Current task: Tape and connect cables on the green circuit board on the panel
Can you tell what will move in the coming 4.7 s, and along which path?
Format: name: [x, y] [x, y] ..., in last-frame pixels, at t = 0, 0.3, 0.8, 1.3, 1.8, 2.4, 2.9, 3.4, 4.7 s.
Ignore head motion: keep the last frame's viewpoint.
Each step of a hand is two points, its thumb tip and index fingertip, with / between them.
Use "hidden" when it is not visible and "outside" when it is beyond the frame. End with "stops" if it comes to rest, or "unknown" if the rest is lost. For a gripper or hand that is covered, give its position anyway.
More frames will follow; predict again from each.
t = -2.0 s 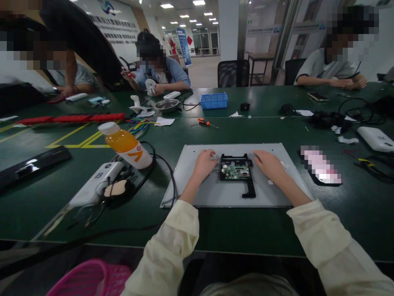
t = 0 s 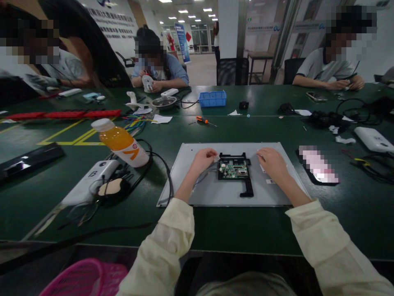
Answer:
small white tape piece: hidden [258, 154] [259, 154] [259, 154] [259, 153] [259, 151] [252, 149] [238, 154] [238, 154]
right hand: [260, 156]/[256, 155] [261, 155]/[256, 154] [262, 155]/[258, 153] [263, 155]/[258, 152] [261, 157]/[256, 154] [262, 155]/[259, 155] [254, 152]/[250, 151] [241, 155]/[239, 158] [242, 154]/[237, 154]

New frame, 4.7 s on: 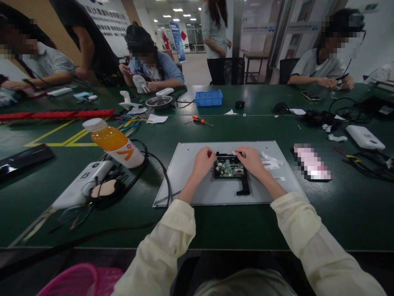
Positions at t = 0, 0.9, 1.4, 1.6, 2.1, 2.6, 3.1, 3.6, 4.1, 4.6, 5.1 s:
smartphone with lit screen: [311, 163] [311, 163] [311, 163] [311, 163] [311, 163] [311, 163] [311, 163] [309, 156] [350, 139] [390, 126] [324, 161]
long white tape strip: [270, 158] [265, 156] [263, 156] [263, 156] [263, 153] [260, 160] [262, 160] [266, 155] stops
left hand: [213, 153]/[213, 156] [213, 152]/[216, 151] [218, 152]/[221, 150] [221, 152]/[224, 151] [223, 152]/[226, 154] [222, 153]/[225, 154] [215, 158]/[217, 152] [249, 163]/[252, 157] [326, 149]/[332, 148] [357, 144]/[361, 138] [314, 185]/[317, 182]
right hand: [239, 153]/[234, 153] [268, 158]/[265, 154] [264, 158]/[263, 154] [264, 156]/[262, 153] [264, 152]/[259, 149] [259, 156]/[253, 153] [265, 160]/[260, 153] [303, 167]/[328, 151] [331, 157]/[390, 136] [350, 156]/outside [317, 169]/[343, 163]

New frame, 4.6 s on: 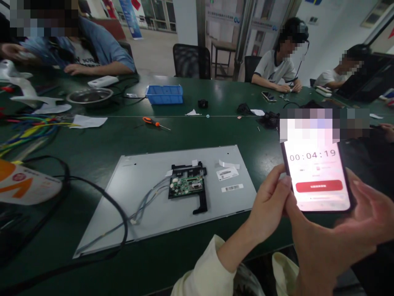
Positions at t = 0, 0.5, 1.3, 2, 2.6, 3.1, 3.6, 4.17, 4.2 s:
smartphone with lit screen: [314, 166] [276, 172] [263, 172] [266, 179] stops
long white tape strip: [228, 164] [228, 164] [228, 164] [227, 170] [227, 171] [227, 174] [218, 181] [209, 191] [209, 192]
left hand: [292, 178]/[296, 166] [265, 205]/[269, 198] [170, 173]/[172, 171] [172, 176]/[173, 177] [177, 178]/[180, 173] [185, 185]/[190, 179] [195, 202]/[202, 190] [201, 205]/[206, 190] [202, 208]/[206, 192]
right hand: [288, 189]/[360, 181] [271, 179]/[289, 172] [255, 180]/[269, 164] [230, 172]/[230, 170] [230, 176]/[228, 169] [228, 174]/[225, 164] [220, 181]/[217, 173] [209, 196]/[209, 181] [210, 196]/[209, 180]

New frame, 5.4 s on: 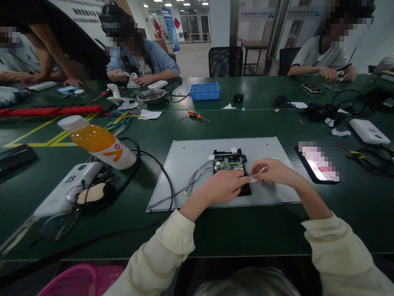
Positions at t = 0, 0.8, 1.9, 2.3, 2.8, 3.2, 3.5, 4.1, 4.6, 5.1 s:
small white tape piece: [211, 157] [211, 157] [208, 155] [207, 155] [199, 155] stops
small white tape piece: [233, 150] [233, 150] [233, 150] [233, 150] [243, 140] [251, 146] stops
long white tape strip: [253, 177] [251, 179] [262, 154] stops
left hand: [242, 186]/[251, 183] [240, 184]/[243, 182] [212, 155]/[211, 154] [211, 156]/[210, 155] [201, 155]/[201, 154] [206, 152]/[205, 145] [228, 165]/[225, 148] [230, 167]/[225, 150] [231, 167]/[226, 149] [232, 168]/[225, 146]
right hand: [254, 177]/[252, 175] [257, 175]/[253, 179] [270, 157]/[271, 152] [241, 155]/[238, 150] [247, 145]/[242, 142] [256, 155]/[251, 145] [252, 168]/[251, 155] [260, 170]/[262, 158] [262, 170]/[262, 158] [259, 166]/[259, 154]

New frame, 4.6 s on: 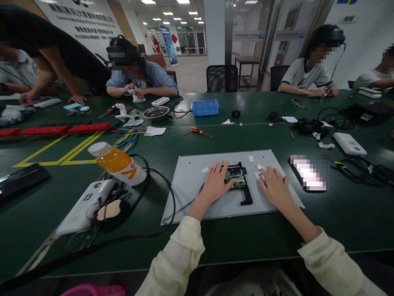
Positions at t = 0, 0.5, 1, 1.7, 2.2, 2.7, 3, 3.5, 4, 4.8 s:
small white tape piece: [205, 170] [205, 170] [206, 164] hidden hidden [213, 170] [212, 171] [211, 168] [211, 172] [214, 170]
left hand: [235, 180]/[229, 163] [236, 181]/[228, 161] [208, 165]/[208, 161] [206, 168]/[208, 168] [212, 171]/[214, 171] [215, 172]/[216, 170] [215, 172]/[216, 171] [213, 167]/[214, 167] [212, 175]/[215, 172] [216, 171]/[217, 171]
right hand: [262, 181]/[261, 170] [259, 177]/[258, 167] [253, 167]/[250, 160] stops

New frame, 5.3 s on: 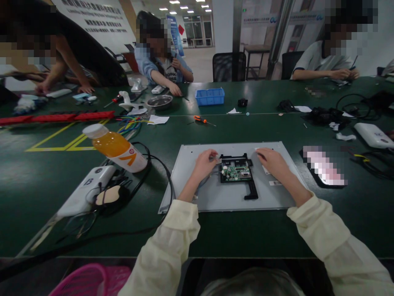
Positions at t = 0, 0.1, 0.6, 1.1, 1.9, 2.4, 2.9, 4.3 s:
small white tape piece: [256, 150] [256, 150] [257, 150] [242, 153] stops
long white tape strip: hidden hidden hidden [279, 164] [274, 162] [271, 161] [271, 162] [261, 181]
left hand: [216, 160]/[218, 155] [214, 159]/[217, 154] [240, 167]/[239, 159] [248, 177]/[246, 169] [248, 177]/[245, 167] [248, 178]/[245, 166] [248, 178]/[246, 166] [249, 190]/[257, 186]
right hand: [260, 156]/[255, 152] [260, 156]/[255, 152] [261, 155]/[258, 155] [245, 154]/[243, 155] [255, 155]/[250, 152] [279, 167]/[278, 165] [282, 166]/[278, 160] [260, 174]/[257, 173]

